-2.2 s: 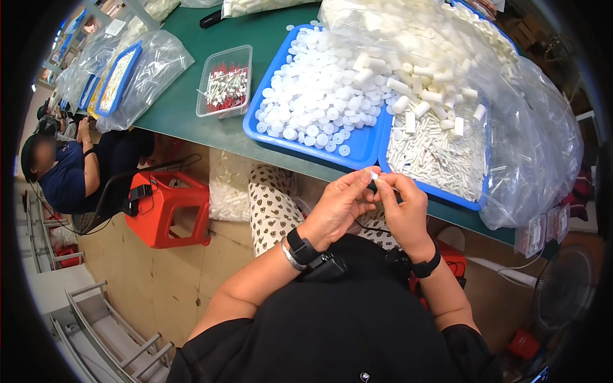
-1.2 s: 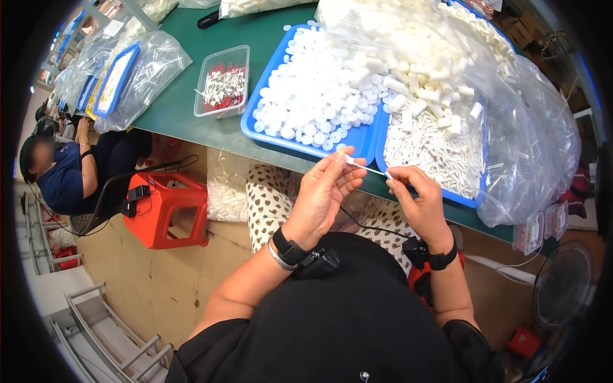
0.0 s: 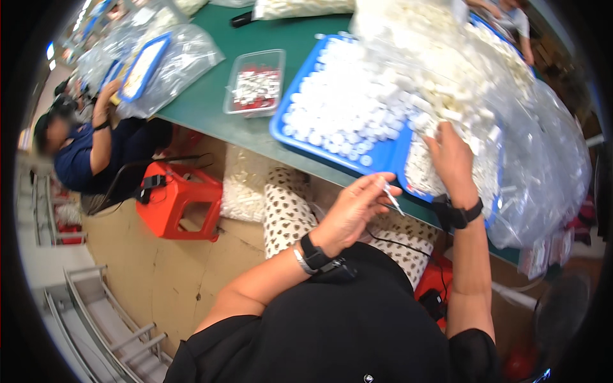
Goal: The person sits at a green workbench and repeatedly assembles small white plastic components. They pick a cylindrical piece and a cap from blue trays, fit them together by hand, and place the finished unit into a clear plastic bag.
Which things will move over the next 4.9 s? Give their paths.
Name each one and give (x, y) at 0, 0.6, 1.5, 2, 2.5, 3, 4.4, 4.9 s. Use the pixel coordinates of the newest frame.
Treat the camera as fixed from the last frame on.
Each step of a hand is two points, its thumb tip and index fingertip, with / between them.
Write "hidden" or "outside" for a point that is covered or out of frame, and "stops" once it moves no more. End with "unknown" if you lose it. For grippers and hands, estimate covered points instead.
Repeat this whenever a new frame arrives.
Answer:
white stem with round cap: (389, 194) (403, 200) (385, 200) (376, 200) (372, 196) (367, 200) hidden hidden
white cylinder: hidden (412, 188) (394, 214) (389, 211) (388, 204) (380, 202) (376, 201) (373, 201)
clear plastic sleeve: hidden hidden hidden hidden (488, 172) (394, 204) hidden hidden
left hand: (379, 179)/(390, 176) (397, 182)/(410, 182) (386, 198)/(395, 200) (384, 202)/(390, 200) (381, 190)/(392, 198) (381, 201)/(385, 193) (364, 182)/(387, 176) (355, 182)/(384, 182)
right hand: (432, 137)/(442, 130) (408, 190)/(406, 184) (401, 209)/(397, 206) (478, 176)/(479, 169) (481, 177)/(486, 163) (394, 214)/(401, 203) (372, 207)/(379, 191) (368, 206)/(370, 200)

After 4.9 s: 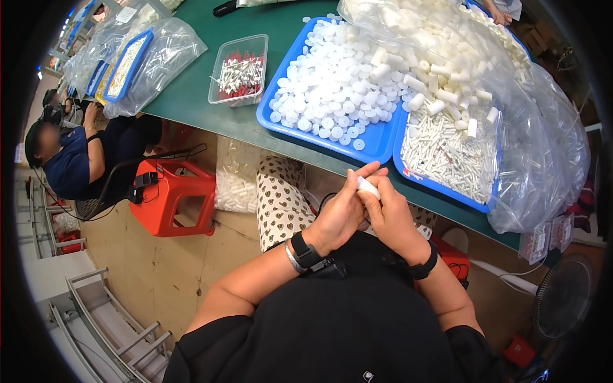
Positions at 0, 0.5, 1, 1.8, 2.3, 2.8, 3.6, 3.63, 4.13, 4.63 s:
white cylinder: (368, 187) (362, 198) (360, 201) hidden hidden hidden hidden hidden hidden hidden
round translucent cap: hidden hidden hidden hidden hidden (378, 136) (388, 166) (388, 168) (393, 176) (381, 167)
thin white stem: hidden hidden hidden hidden (451, 143) (428, 162) (403, 176) (402, 177) (396, 179) (394, 181)
left hand: (347, 167)/(378, 166) (342, 173)/(372, 175) (337, 198)/(351, 206) (362, 149)/(361, 141) (359, 143)/(358, 139) (375, 135)/(378, 129) (381, 164)/(390, 167) (383, 166)/(391, 169) (385, 173)/(394, 177) (373, 162)/(385, 161)
right hand: (363, 192)/(365, 186) (368, 186)/(352, 206) (355, 204)/(360, 201) (448, 162)/(451, 157) (452, 149)/(457, 144) (433, 168)/(437, 165) (412, 184)/(417, 181) (412, 185)/(416, 182) (401, 182)/(397, 186) (422, 153)/(427, 154)

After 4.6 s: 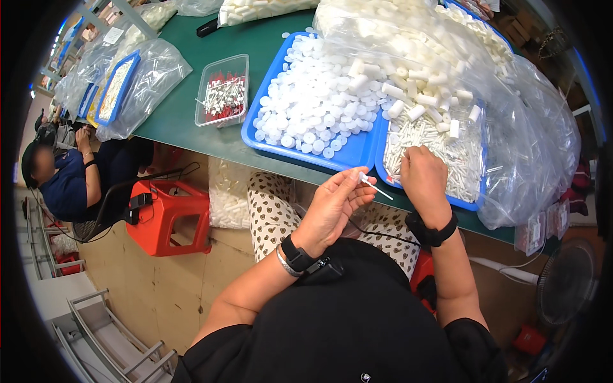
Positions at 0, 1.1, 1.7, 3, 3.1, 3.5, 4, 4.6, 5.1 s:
round translucent cap: (363, 177) (366, 176) (357, 173) (369, 192) (369, 194) (357, 189) (347, 185) (353, 191) (357, 196)
thin white stem: (377, 189) (373, 182) (369, 186) (394, 213) (394, 215) (387, 197) (377, 188) hidden hidden
white cylinder: hidden hidden (418, 128) (383, 204) (384, 206) (376, 195) (367, 188) (369, 201) (370, 196)
clear plastic sleeve: hidden hidden hidden hidden hidden (461, 151) (391, 190) hidden hidden
left hand: (354, 173)/(367, 170) (362, 175)/(370, 167) (347, 168)/(363, 163) (373, 198)/(378, 191) (375, 198)/(378, 193) (369, 185)/(378, 189) (360, 178)/(368, 178) (378, 211)/(387, 189) (355, 184)/(376, 173)
right hand: (404, 158)/(409, 159) (380, 179)/(373, 187) (414, 136)/(421, 126) (464, 153)/(460, 142) (463, 152)/(460, 141) (456, 154)/(460, 143) (395, 202)/(400, 185) (381, 211)/(378, 197) (365, 204)/(369, 184)

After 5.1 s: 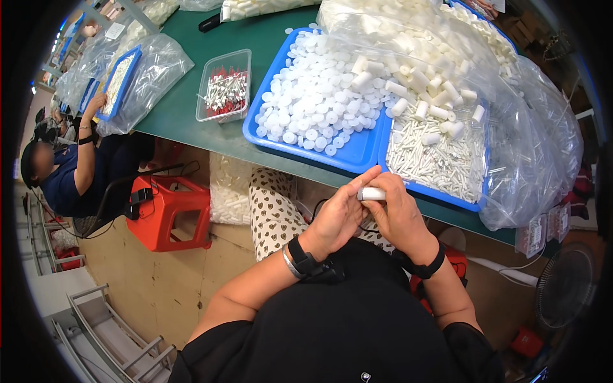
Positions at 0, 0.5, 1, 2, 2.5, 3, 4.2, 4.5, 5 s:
round translucent cap: (360, 194) (355, 196) (351, 197) (351, 186) (354, 188) hidden hidden hidden hidden
white cylinder: (373, 194) (359, 203) (360, 198) (360, 190) (360, 198) (353, 206) hidden hidden hidden
left hand: (358, 182)/(380, 172) (358, 188)/(376, 174) (350, 184)/(371, 167) (341, 171)/(370, 161) (338, 174)/(367, 169) (339, 185)/(366, 178) (361, 145)/(365, 133) (361, 127)/(364, 118) (365, 117)/(364, 114)
right hand: (368, 202)/(372, 182) (359, 208)/(363, 197) (360, 207)/(362, 190) (357, 195)/(361, 187) (370, 184)/(351, 204) (356, 195)/(346, 212) (442, 169)/(445, 166) (444, 167)/(447, 166) (421, 175)/(425, 169)

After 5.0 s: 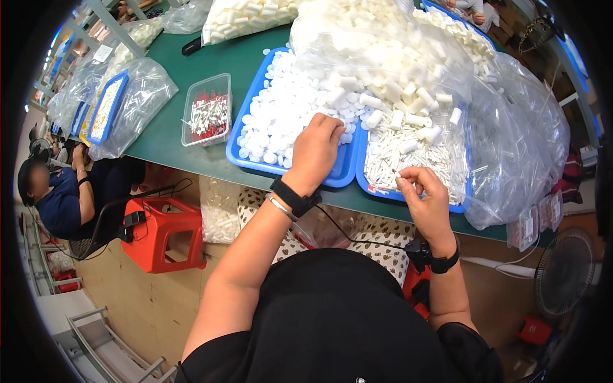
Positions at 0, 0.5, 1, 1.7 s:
round translucent cap: hidden (342, 178) (346, 186) (352, 193)
thin white stem: (400, 180) (365, 192) (365, 195) (358, 199)
left hand: (341, 131)/(341, 128) (332, 171)/(348, 175) (339, 182)/(351, 184) (344, 191)/(356, 192)
right hand: (400, 183)/(403, 177) (373, 200)/(376, 197) (375, 201)/(378, 200) (373, 200)/(373, 198)

